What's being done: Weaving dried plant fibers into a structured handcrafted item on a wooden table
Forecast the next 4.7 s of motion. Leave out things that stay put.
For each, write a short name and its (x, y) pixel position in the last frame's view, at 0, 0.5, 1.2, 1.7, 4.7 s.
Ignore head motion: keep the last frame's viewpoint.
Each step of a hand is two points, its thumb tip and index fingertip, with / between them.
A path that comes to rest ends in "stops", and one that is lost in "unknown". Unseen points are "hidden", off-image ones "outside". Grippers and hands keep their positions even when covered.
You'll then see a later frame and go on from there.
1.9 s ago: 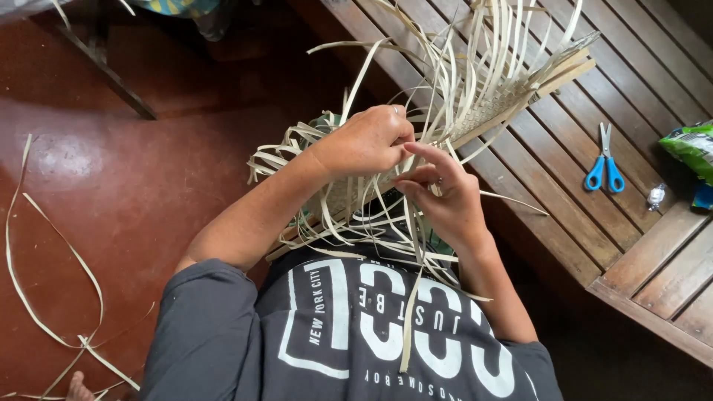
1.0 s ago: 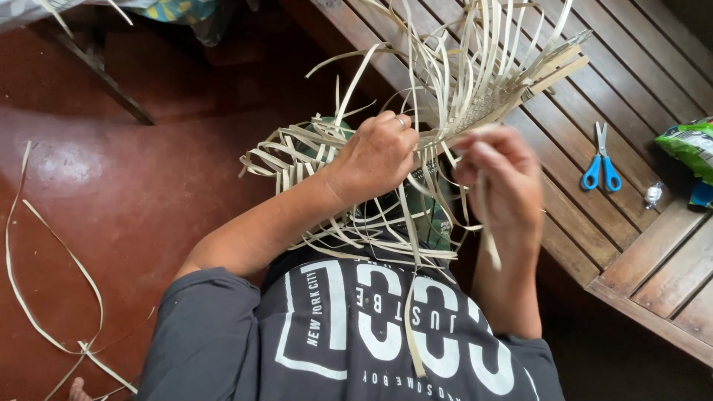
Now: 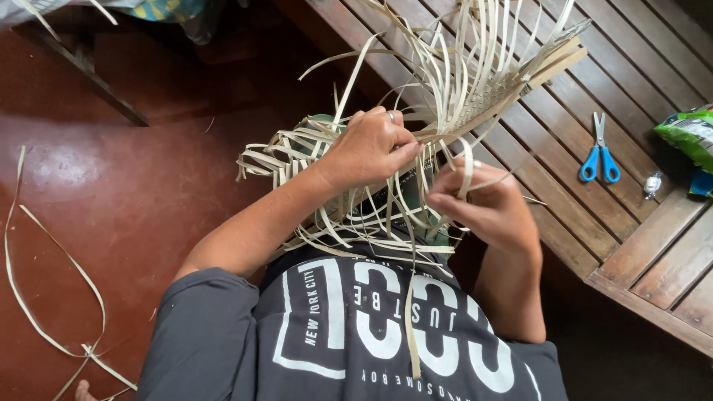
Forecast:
partly woven dried palm fiber piece: (417, 147) (418, 146) (419, 146) (421, 148) (396, 146)
left hand: (413, 145)/(409, 158) (406, 148)/(406, 154) (403, 145)/(408, 154) (422, 144)/(408, 150) (386, 178)/(382, 179)
right hand: (424, 203)/(430, 201) (411, 164)/(417, 160) (421, 162)/(418, 164) (617, 197)/(552, 182) outside/(362, 8)

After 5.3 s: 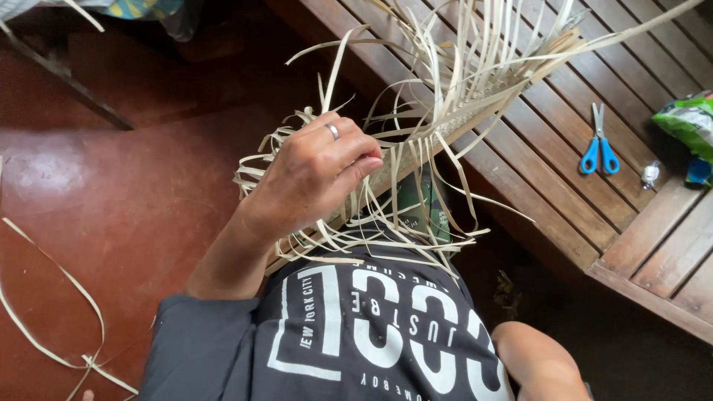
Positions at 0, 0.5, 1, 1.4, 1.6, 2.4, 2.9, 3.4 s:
partly woven dried palm fiber piece: (410, 154) (400, 144) (382, 163) (384, 168) (388, 169) (411, 157) (404, 161) (404, 157)
left hand: (381, 158)/(378, 157) (360, 141)/(356, 139) (314, 134)/(309, 138) (318, 157)/(310, 140) (333, 169)/(317, 123) (420, 186)/(441, 162) (410, 239)/(414, 239) (429, 179)/(435, 169)

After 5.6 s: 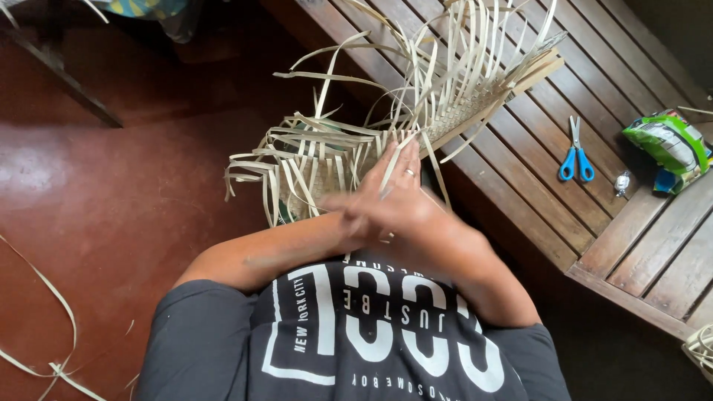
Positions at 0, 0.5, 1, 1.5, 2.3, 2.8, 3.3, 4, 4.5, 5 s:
left hand: (406, 172)/(419, 154) (419, 126)/(424, 133) (443, 126)/(432, 129) (373, 93)/(398, 68) (404, 123)/(405, 115) (339, 67)/(336, 55) (399, 137)/(383, 142) (405, 146)/(395, 157) (404, 149)/(389, 164) (398, 149)/(386, 163)
right hand: (360, 233)/(341, 211) (434, 137)/(432, 128) (430, 134)/(432, 135) (428, 135)/(431, 134) (425, 136)/(427, 138) (413, 138)/(416, 133) (456, 132)/(454, 133) (448, 127)/(448, 135) (429, 144)/(414, 154) (428, 139)/(429, 144)

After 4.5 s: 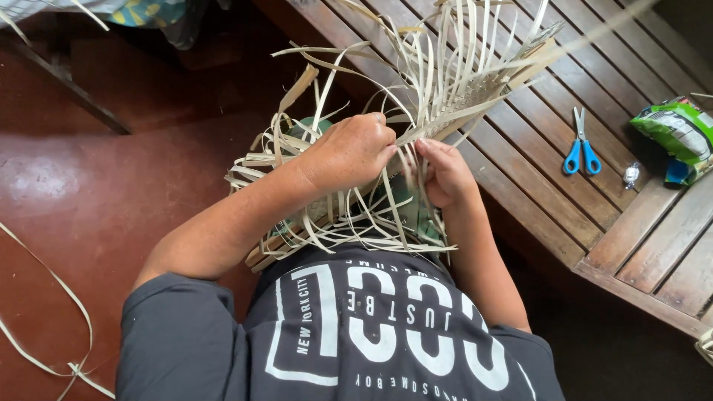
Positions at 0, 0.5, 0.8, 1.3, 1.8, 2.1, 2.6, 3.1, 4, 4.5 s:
left hand: (393, 145)/(378, 161) (387, 146)/(375, 160) (386, 144)/(379, 158) (370, 142)/(372, 154) (362, 140)/(368, 146) (356, 139)/(364, 145) (384, 141)/(378, 145) (380, 141)/(370, 153) (392, 150)/(383, 166) (391, 154)/(380, 170)
right hand: (422, 140)/(407, 151) (422, 135)/(422, 141) (430, 135)/(432, 132) (427, 136)/(432, 118) (405, 141)/(400, 115) (403, 139)/(403, 131) (403, 144)/(402, 136) (404, 138)/(405, 131) (407, 150)/(411, 142) (424, 178)/(419, 173)

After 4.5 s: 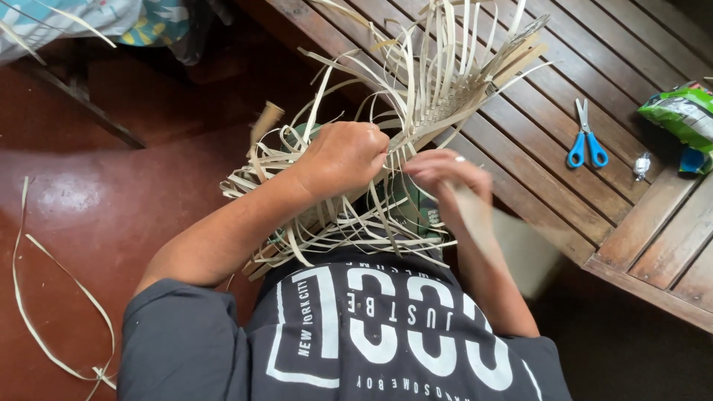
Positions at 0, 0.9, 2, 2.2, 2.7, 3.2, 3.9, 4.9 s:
partly woven dried palm fiber piece: (392, 151) (397, 151) (401, 154) (402, 155) (401, 153) (414, 152) stops
left hand: (377, 152)/(368, 169) (387, 151)/(379, 150) (378, 148)/(374, 156) (389, 147)/(383, 159) (398, 149)/(386, 151) (406, 153)/(402, 154) (407, 151)/(400, 152) (411, 144)/(404, 139)
right hand: (406, 174)/(402, 170) (386, 173)/(388, 170) (416, 154)/(423, 148) (395, 184)/(399, 178) (391, 167)/(390, 165) (481, 130)/(489, 124) (411, 184)/(420, 182) (432, 131)/(445, 121)

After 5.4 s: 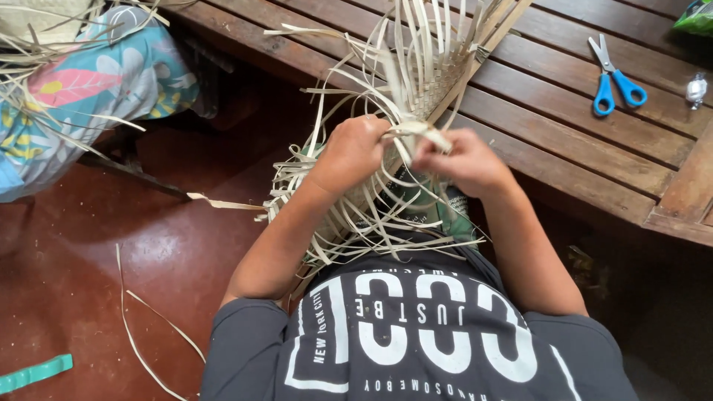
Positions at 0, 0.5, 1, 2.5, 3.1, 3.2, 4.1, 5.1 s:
partly woven dried palm fiber piece: (394, 145) (400, 142) (403, 141) (409, 137) (413, 133) (411, 133) (405, 133) (394, 138)
left hand: (385, 146)/(381, 152) (396, 139)/(387, 141) (394, 142)/(389, 141) (402, 126)/(397, 133) (407, 122)/(402, 120) (402, 121)/(398, 118) (396, 120)/(401, 129) (344, 44)/(325, 62)
right hand: (412, 166)/(414, 159) (396, 159)/(400, 152) (393, 147)/(397, 141) (409, 151)/(421, 141) (421, 117)/(419, 120) (425, 114)/(426, 109) (427, 130)/(429, 122) (428, 201)/(427, 196)

